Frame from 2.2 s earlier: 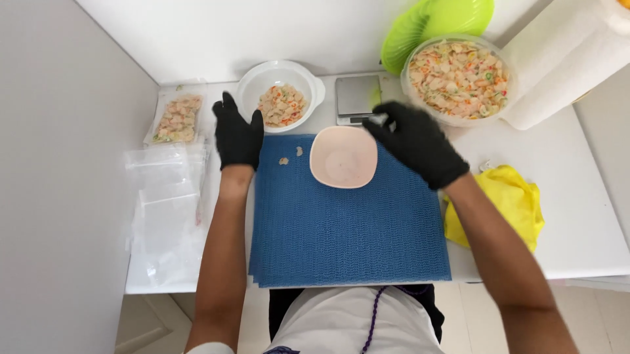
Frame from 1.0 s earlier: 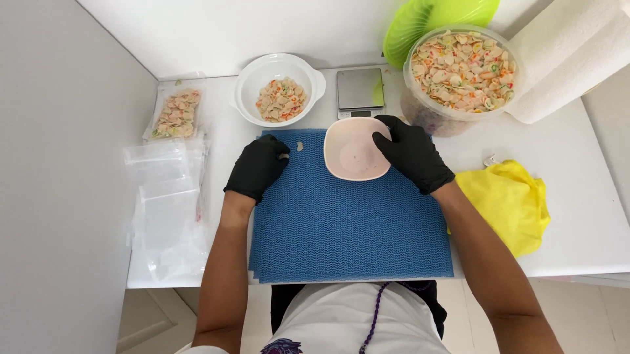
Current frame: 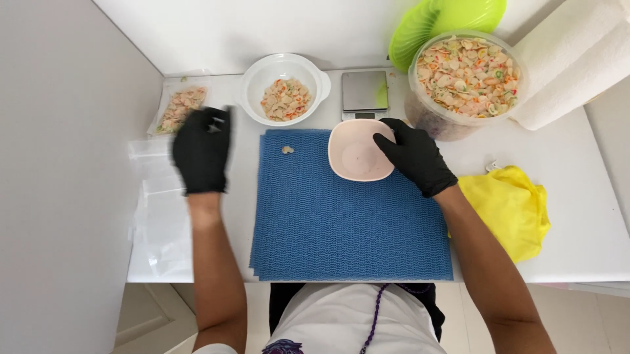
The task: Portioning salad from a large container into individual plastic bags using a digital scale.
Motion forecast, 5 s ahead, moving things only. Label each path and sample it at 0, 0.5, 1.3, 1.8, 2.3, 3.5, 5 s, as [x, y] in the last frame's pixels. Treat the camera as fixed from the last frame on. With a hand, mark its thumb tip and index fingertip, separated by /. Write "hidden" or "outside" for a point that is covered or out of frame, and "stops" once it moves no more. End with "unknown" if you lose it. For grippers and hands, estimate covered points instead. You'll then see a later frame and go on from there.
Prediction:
filled bag of salad: [181, 106] [189, 96] stops
empty clear zip bag: [167, 200] [167, 200] [167, 200] [167, 200] [167, 200] [172, 193] [186, 179]
left hand: [229, 111]/[222, 120] [209, 107]/[168, 94] [198, 123]/[175, 112] [219, 178]/[200, 148] [221, 207]/[159, 185] [225, 211]/[178, 182] [210, 176]/[146, 151]
right hand: [378, 138]/[379, 124] [377, 137]/[378, 123] [375, 140]/[380, 123] [377, 142]/[380, 124] [377, 143]/[380, 125] [196, 163]/[202, 132] [372, 180]/[366, 162]

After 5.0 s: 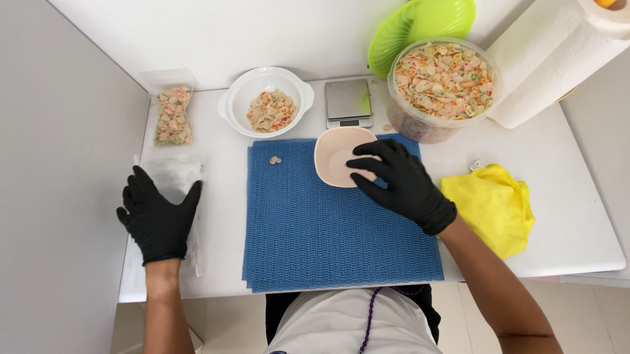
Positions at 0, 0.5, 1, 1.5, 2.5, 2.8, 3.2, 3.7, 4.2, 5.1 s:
pink square bowl: [345, 156] [345, 156] [345, 156] [345, 156] [345, 156] [345, 156] [341, 149] [350, 86] stops
empty clear zip bag: [169, 192] [143, 184] [276, 192] [281, 193] [289, 222] [283, 227] [275, 183] [289, 177] [272, 178] [308, 185]
left hand: [199, 188]/[133, 167] [181, 177]/[90, 158] [306, 205]/[260, 162] [313, 208]/[257, 138] [304, 249]/[292, 176] [297, 247]/[299, 190] [295, 188]/[278, 134] [279, 145]/[290, 119] [271, 138]/[288, 117] [333, 207]/[329, 155]
right hand: [359, 184]/[351, 166] [377, 168]/[373, 147] [364, 190]/[357, 169] [308, 187]/[305, 156] [320, 257]/[293, 222] [313, 245]/[289, 215] [362, 176]/[352, 168] [362, 116]/[352, 107] [339, 146]/[335, 125] [334, 148]/[342, 144]

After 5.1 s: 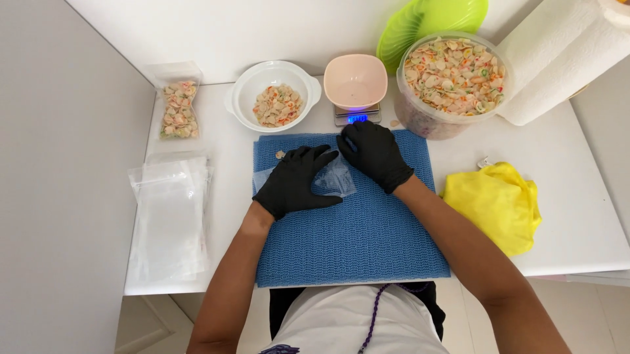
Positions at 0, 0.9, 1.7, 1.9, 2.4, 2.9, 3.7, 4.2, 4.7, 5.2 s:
handful of salad: hidden hidden hidden [443, 79] [452, 68] [469, 50] [356, 31] [353, 89] stops
right hand: [339, 144]/[347, 140] [441, 99]/[459, 47] [433, 104]/[441, 61] [429, 101]/[444, 62] [439, 81]/[451, 63] [456, 62]/[466, 44] [349, 37]/[354, 19] [355, 66]/[355, 50] [470, 106]/[466, 92] [417, 91]/[422, 59]

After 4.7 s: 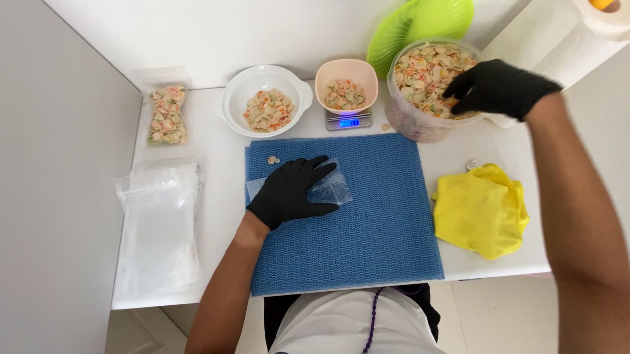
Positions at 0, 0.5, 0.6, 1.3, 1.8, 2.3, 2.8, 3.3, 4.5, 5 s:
handful of salad: hidden [414, 82] [414, 79] [440, 45] [345, 35] [344, 90] [344, 90] [344, 90] [344, 90] hidden
handful of salad: hidden hidden hidden hidden hidden hidden hidden [427, 81] [350, 59] [350, 49]
right hand: [457, 110]/[453, 96] [406, 96]/[410, 65] [407, 92]/[409, 68] [431, 52]/[439, 38] [339, 45]/[346, 23] [340, 79]/[343, 67] [423, 88]/[441, 62] [414, 96]/[428, 71] [345, 65]/[351, 52] [345, 55]/[350, 49]

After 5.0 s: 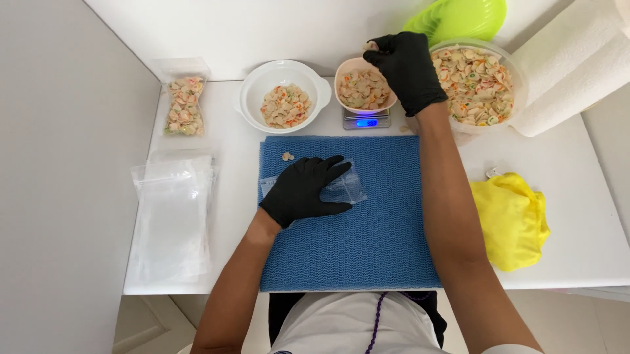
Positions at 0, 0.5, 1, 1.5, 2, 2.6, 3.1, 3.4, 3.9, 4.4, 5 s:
handful of salad: [371, 46] [373, 46] [376, 44] [377, 44] [386, 39] hidden hidden hidden hidden hidden hidden
right hand: [366, 52]/[371, 45] [367, 49]/[373, 49] [369, 48]/[377, 49] [371, 49]/[377, 51] [380, 44]/[386, 47] [442, 56]/[459, 44] [359, 81]/[362, 73] [366, 74]/[362, 70] [354, 62]/[351, 60] [389, 37]/[383, 25] [397, 37]/[392, 28]

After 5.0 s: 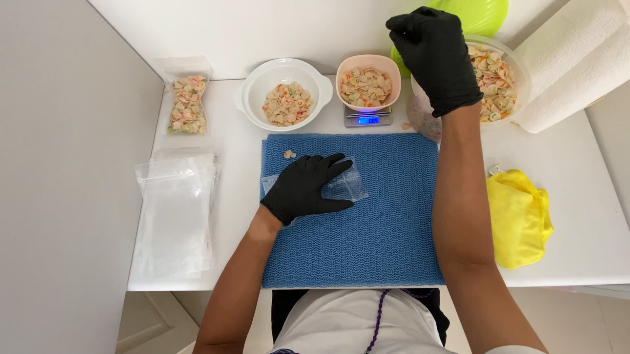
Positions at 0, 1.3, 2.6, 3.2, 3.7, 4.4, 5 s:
pink square bowl: [368, 83] [368, 83] [368, 83] [368, 83] [368, 83] [367, 91] [365, 154]
empty clear zip bag: [323, 183] [325, 184] [324, 173] [286, 180] [314, 169] [286, 166] [286, 170]
left hand: [349, 208]/[350, 163] [349, 209]/[351, 163] [347, 191]/[329, 135] [249, 135]/[281, 98] [299, 153]/[307, 103] [256, 140]/[269, 95] [266, 147]/[270, 104]
right hand: [398, 34]/[393, 25] [344, 38]/[342, 33] [386, 46]/[390, 37] [358, 143]/[355, 125] [350, 140]/[349, 121] [381, 129]/[370, 116] [381, 198]/[366, 183]

